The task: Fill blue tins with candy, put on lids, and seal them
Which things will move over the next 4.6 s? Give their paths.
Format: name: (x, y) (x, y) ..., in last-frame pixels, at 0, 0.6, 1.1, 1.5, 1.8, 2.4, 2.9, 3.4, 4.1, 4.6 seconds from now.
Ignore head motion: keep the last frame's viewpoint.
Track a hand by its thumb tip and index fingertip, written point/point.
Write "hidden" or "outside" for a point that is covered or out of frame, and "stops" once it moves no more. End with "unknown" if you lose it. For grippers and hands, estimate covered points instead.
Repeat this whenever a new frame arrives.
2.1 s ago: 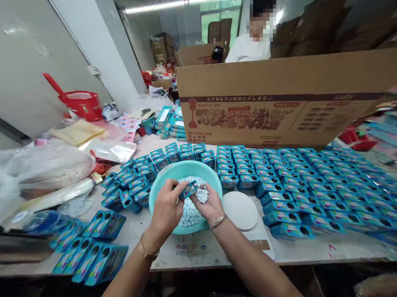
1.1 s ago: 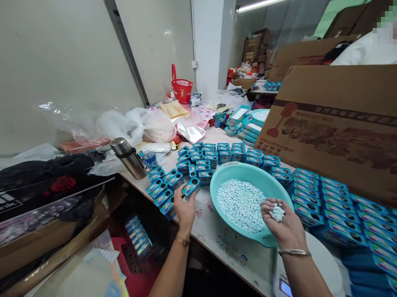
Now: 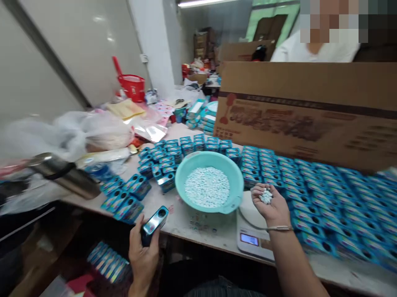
handful of pale blue candies: (266, 196) (331, 228) (333, 223) (336, 225) (333, 223) (251, 191) (219, 182) (227, 183) (346, 233) (331, 220)
blue candy tin: (154, 224) (271, 202) (272, 201) (272, 201) (267, 202) (239, 177) (213, 173) (217, 171) (270, 201) (278, 202)
left hand: (159, 226)/(149, 213) (264, 205)/(269, 191) (262, 196)/(235, 165) (275, 209)/(254, 180) (270, 208)/(253, 185) (229, 178)/(239, 169) (201, 175)/(213, 168) (211, 174)/(215, 166) (266, 206)/(272, 194) (243, 189)/(231, 164)
right hand: (266, 185)/(269, 187) (332, 212)/(340, 221) (333, 210)/(342, 217) (337, 212)/(345, 217) (334, 211)/(342, 215) (255, 181)/(256, 182) (224, 173)/(223, 173) (231, 174)/(231, 174) (357, 228)/(362, 226) (343, 214)/(347, 212)

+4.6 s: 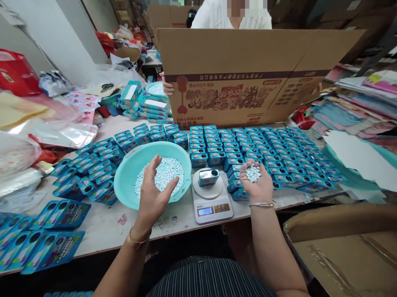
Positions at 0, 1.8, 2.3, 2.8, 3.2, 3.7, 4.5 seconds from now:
handful of pale blue candies: (252, 173) (225, 166) (226, 169) (226, 172) (249, 180) (263, 183) (245, 174)
blue candy tin: (208, 177) (100, 216) (108, 203) stops
blue candy tin: (72, 214) (72, 214) (72, 214) (40, 196) (210, 184) (213, 172) (207, 175)
blue candy tin: (56, 213) (56, 213) (41, 206) (16, 195) (205, 177) (209, 182) (124, 222)
left hand: (177, 177)/(160, 155) (98, 221)/(98, 209) (68, 210)/(32, 205) (32, 199)/outside (212, 188)/(217, 167) (209, 188)/(218, 176) (124, 226)/(120, 212)
right hand: (259, 166)/(259, 164) (222, 155)/(226, 159) unknown

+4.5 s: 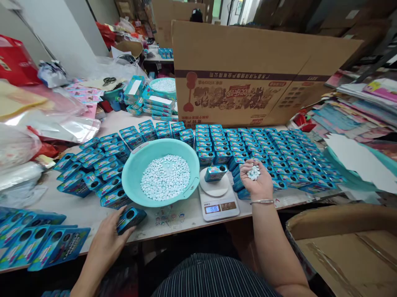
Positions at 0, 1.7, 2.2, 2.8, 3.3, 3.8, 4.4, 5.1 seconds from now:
handful of pale blue candies: (254, 172) hidden (253, 172) (272, 182) (262, 174) (249, 166) (235, 162) (250, 163)
blue candy tin: (215, 173) (79, 193) (83, 196) stops
blue candy tin: (131, 219) (128, 220) (147, 232) (221, 176) (221, 176) (220, 175) (222, 170) (219, 174)
left hand: (132, 223)/(127, 209) (77, 195)/(66, 195) (149, 237)/(146, 227) (211, 182)/(192, 158) (196, 187)/(173, 167) (222, 181)/(215, 159) (224, 176)/(225, 168) (220, 179)/(213, 162)

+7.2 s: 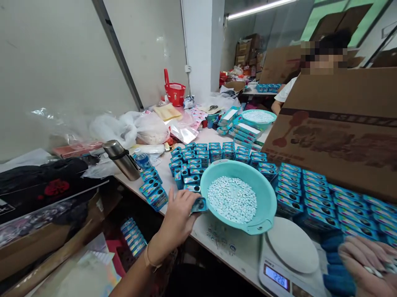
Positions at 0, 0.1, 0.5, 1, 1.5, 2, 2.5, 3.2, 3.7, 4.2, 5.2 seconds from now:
handful of pale blue candies: hidden hidden hidden (337, 235) (376, 265) outside outside (392, 267) (359, 243) (354, 238) outside
blue candy tin: (198, 205) (192, 203) (190, 197) stops
blue candy tin: (155, 196) (155, 196) (155, 196) (155, 196) (171, 196) (316, 231) (306, 236) (306, 236) (306, 236) (315, 237) (319, 239)
blue candy tin: (160, 201) (160, 201) (160, 201) (160, 201) (163, 213) (311, 242) (266, 249) (228, 237) (234, 236) stops
left hand: (197, 209)/(204, 200) (189, 208)/(196, 200) (175, 194)/(159, 179) (162, 200)/(159, 193) (169, 215)/(165, 205) (313, 255)/(322, 241) (273, 258)/(279, 245) (229, 245)/(231, 229) (287, 256)/(289, 226) (316, 244)/(318, 231) (292, 229)/(287, 206)

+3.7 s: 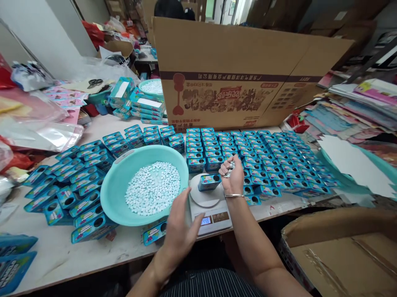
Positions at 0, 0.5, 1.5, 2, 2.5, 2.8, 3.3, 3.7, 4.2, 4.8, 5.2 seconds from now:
handful of pale blue candies: (230, 169) (226, 168) (261, 178) (242, 178) (225, 179) (222, 178) (236, 180) (258, 181) (264, 182) (259, 180) (228, 168)
blue candy tin: (209, 181) (215, 178) (209, 186) (212, 181) (223, 180) (219, 180) (216, 179) (209, 183) (211, 183) (212, 180) (212, 178)
left hand: (198, 212)/(191, 190) (216, 182)/(215, 173) (194, 190)/(186, 173) (206, 186)/(209, 174) (214, 185)/(223, 176) (211, 186)/(219, 180) (215, 182)/(213, 171) (208, 190)/(204, 171) (212, 183)/(200, 157) (209, 187)/(210, 177) (214, 184)/(211, 171)
right hand: (235, 152)/(231, 162) (231, 154)/(227, 164) (261, 166)/(264, 175) (248, 167)/(247, 174) (229, 171)/(228, 175) (225, 171)/(226, 174) (240, 167)/(240, 174) (260, 169)/(262, 177) (265, 170)/(268, 178) (259, 168)/(262, 176) (235, 152)/(230, 162)

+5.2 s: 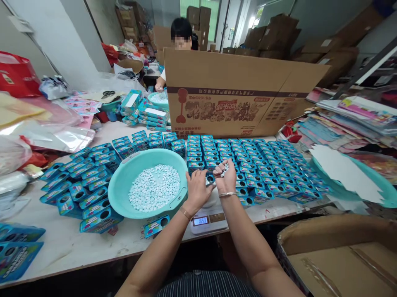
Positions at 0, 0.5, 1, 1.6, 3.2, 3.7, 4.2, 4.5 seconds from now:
handful of pale blue candies: (224, 169) (224, 169) (228, 168) (228, 169) (238, 174) (232, 174) (226, 174) (233, 177)
blue candy tin: (210, 179) (207, 181) (207, 183) (208, 182) (209, 180) (41, 225) (54, 230) (54, 230)
left hand: (212, 185)/(209, 172) (208, 184)/(205, 171) (200, 182)/(200, 183) (206, 171)/(208, 166) (209, 186)/(210, 169) (50, 229)/(6, 208) (76, 215)/(51, 203) (157, 235)/(153, 214)
right hand: (230, 156)/(226, 164) (228, 158)/(227, 164) (231, 158)/(231, 165) (230, 160)/(230, 165) (242, 164)/(245, 171) unknown

